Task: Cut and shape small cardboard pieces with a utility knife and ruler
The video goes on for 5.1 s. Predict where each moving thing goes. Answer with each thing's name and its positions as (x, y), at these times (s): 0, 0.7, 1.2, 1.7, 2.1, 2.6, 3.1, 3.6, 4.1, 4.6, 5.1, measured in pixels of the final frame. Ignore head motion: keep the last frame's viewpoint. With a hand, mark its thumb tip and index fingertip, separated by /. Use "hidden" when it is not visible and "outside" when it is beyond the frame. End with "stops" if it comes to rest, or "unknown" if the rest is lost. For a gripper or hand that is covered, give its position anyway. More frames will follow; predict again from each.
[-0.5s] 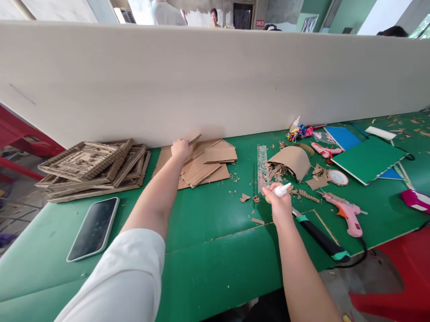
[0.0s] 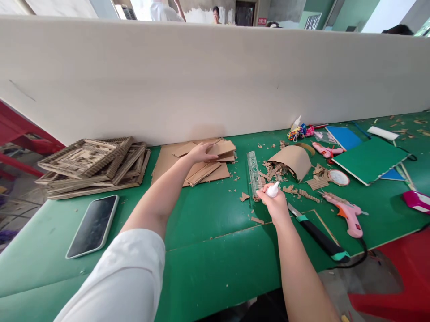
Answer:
small white glue bottle with yellow label: (272, 191) (271, 190) (278, 191) (289, 191) (268, 198) (248, 198) (243, 204) (230, 207) (233, 207) stops
clear plastic ruler: (254, 174) (254, 173) (262, 171) (276, 166) (246, 165) (227, 183) (222, 188) (226, 187) (232, 190) stops
black and teal utility knife: (320, 236) (320, 236) (320, 236) (320, 236) (320, 236) (320, 236) (320, 236) (320, 236) (320, 236) (297, 234) (262, 230)
square cardboard piece: (221, 148) (221, 151) (231, 148) (241, 148) (222, 158) (179, 197) (195, 215) (197, 215) (199, 217) (203, 224) (200, 228)
left hand: (217, 155)/(212, 143) (219, 159)/(216, 146) (221, 146)/(225, 143) (229, 150)/(230, 148) (217, 169)/(210, 170) (177, 214)/(171, 211) (171, 214)/(179, 216) (203, 236)/(199, 206) (201, 237)/(200, 210) (208, 249)/(206, 218) (207, 250)/(210, 228)
right hand: (257, 190)/(264, 193) (257, 190)/(264, 193) (261, 188)/(269, 191) (270, 184)/(278, 188) (252, 193)/(260, 196) (247, 196)/(254, 195) (245, 193)/(251, 197) (231, 204)/(240, 202) (272, 212)/(279, 197) unknown

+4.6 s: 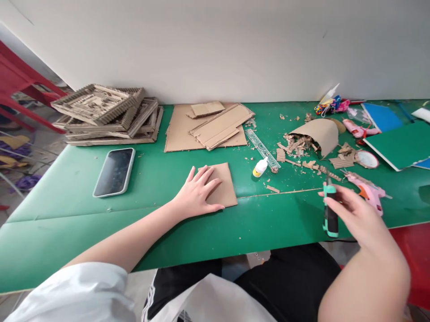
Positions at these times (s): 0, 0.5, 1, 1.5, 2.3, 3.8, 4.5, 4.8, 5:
black and teal utility knife: (318, 203) (290, 192) (250, 175) (247, 178) (271, 175) (260, 178) (252, 181) stops
square cardboard piece: (219, 185) (217, 187) (206, 162) (206, 173) (228, 156) (218, 186) stops
left hand: (223, 207)/(221, 180) (223, 207)/(226, 189) (200, 153)/(198, 152) (206, 158)/(203, 156) (194, 142)/(211, 148) (221, 176)/(222, 169) (229, 185)/(232, 188) (226, 187)/(230, 189) (226, 188)/(230, 191)

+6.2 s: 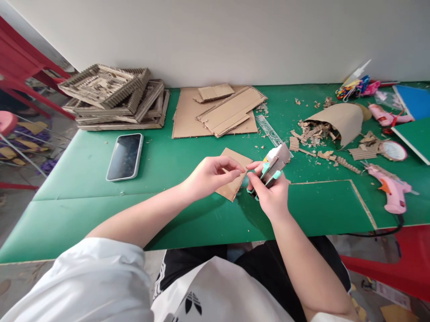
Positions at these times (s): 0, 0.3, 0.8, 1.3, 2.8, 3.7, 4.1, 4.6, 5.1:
black and teal utility knife: (270, 170) (274, 172) (274, 171) (256, 166) (262, 175) (264, 176) (264, 176) (263, 185) (246, 174)
square cardboard piece: (231, 174) (231, 174) (231, 174) (227, 173) (214, 128) (215, 130) (216, 132) (212, 170) (196, 198)
left hand: (242, 173)/(243, 173) (232, 176)/(237, 171) (238, 162)/(239, 156) (225, 164)/(224, 148) (209, 134)/(203, 130) (211, 135)/(204, 130) (211, 137)/(206, 132) (213, 165)/(217, 162) (209, 191)/(212, 165)
right hand: (249, 173)/(256, 174) (253, 172)/(259, 174) (253, 170)/(258, 176) (248, 173)/(248, 170) (259, 185)/(256, 179) (264, 187)/(258, 181) (263, 187)/(256, 181) (236, 193)/(239, 175) (223, 179)/(231, 173)

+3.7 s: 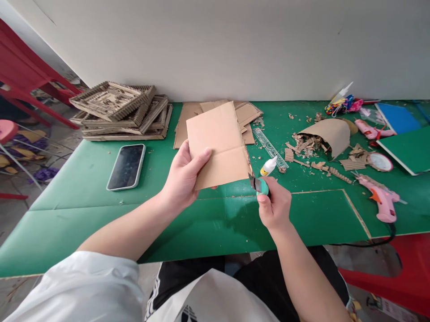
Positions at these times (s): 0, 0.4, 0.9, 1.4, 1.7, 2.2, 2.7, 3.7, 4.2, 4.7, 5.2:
black and teal utility knife: (261, 186) (260, 186) (260, 195) (244, 184) (253, 182) (244, 189) (248, 209) (241, 197) (243, 196) (241, 193) (241, 198)
square cardboard piece: (217, 146) (218, 148) (214, 179) (205, 199) (213, 185) (216, 183) (220, 180) (220, 182) stops
left hand: (212, 149)/(206, 144) (213, 150)/(208, 146) (213, 176)/(217, 172) (210, 201)/(213, 175) (216, 179)/(215, 175) (217, 180)/(214, 178) (223, 172)/(216, 174) stops
right hand: (261, 196)/(255, 191) (260, 196)/(254, 191) (235, 202)/(237, 185) (223, 189)/(230, 183) (243, 182)/(241, 175) (238, 191)/(240, 192) (241, 186)/(232, 196) (235, 183)/(236, 200) (238, 186)/(236, 202) (237, 185)/(238, 203) (237, 187)/(234, 203)

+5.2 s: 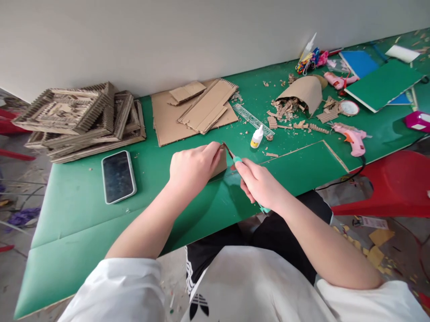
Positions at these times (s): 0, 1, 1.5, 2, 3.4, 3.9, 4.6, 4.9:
black and teal utility knife: (241, 167) (241, 164) (243, 167) (241, 168) (243, 174) (258, 192) (243, 209) (243, 207)
square cardboard piece: (219, 162) (220, 163) (220, 163) (220, 163) (221, 165) (213, 165) stops
left hand: (219, 150)/(214, 154) (221, 151)/(215, 156) (222, 152)/(216, 157) (220, 152)/(213, 154) (222, 157)/(214, 159) (217, 189)/(224, 186) (218, 202)/(225, 202) (219, 201)/(226, 202)
right hand: (234, 159)/(235, 174) (235, 160)/(236, 175) (236, 162)/(236, 175) (236, 163)/(232, 177) (237, 167)/(233, 180) (255, 201)/(248, 193) (241, 220)/(236, 203) (241, 216)/(237, 203)

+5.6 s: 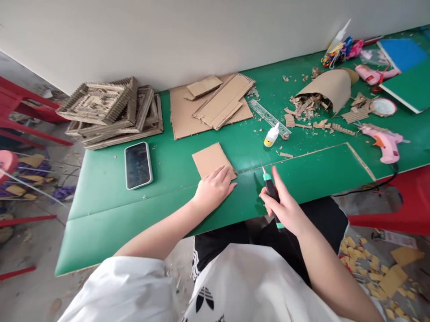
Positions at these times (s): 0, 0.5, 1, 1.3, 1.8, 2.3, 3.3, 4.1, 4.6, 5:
black and teal utility knife: (273, 197) (300, 189) (283, 179) (265, 194) (262, 198) (263, 201) (267, 202) (262, 202) (250, 192) (247, 187)
left hand: (233, 181)/(234, 171) (238, 184)/(237, 170) (240, 202)/(241, 175) (239, 202)/(238, 176) (238, 196)/(235, 175) (231, 181)/(234, 175) (231, 182)/(235, 174) (223, 181)/(228, 172) (226, 181)/(228, 169) (226, 182)/(227, 172)
right hand: (264, 192)/(268, 169) (294, 172)/(270, 166) (264, 174)/(264, 162) (251, 187)/(247, 177) (252, 192)/(244, 182) (254, 194)/(246, 184) (256, 196)/(249, 185) (254, 196)/(244, 186) (242, 187)/(234, 177) (237, 181)/(230, 171)

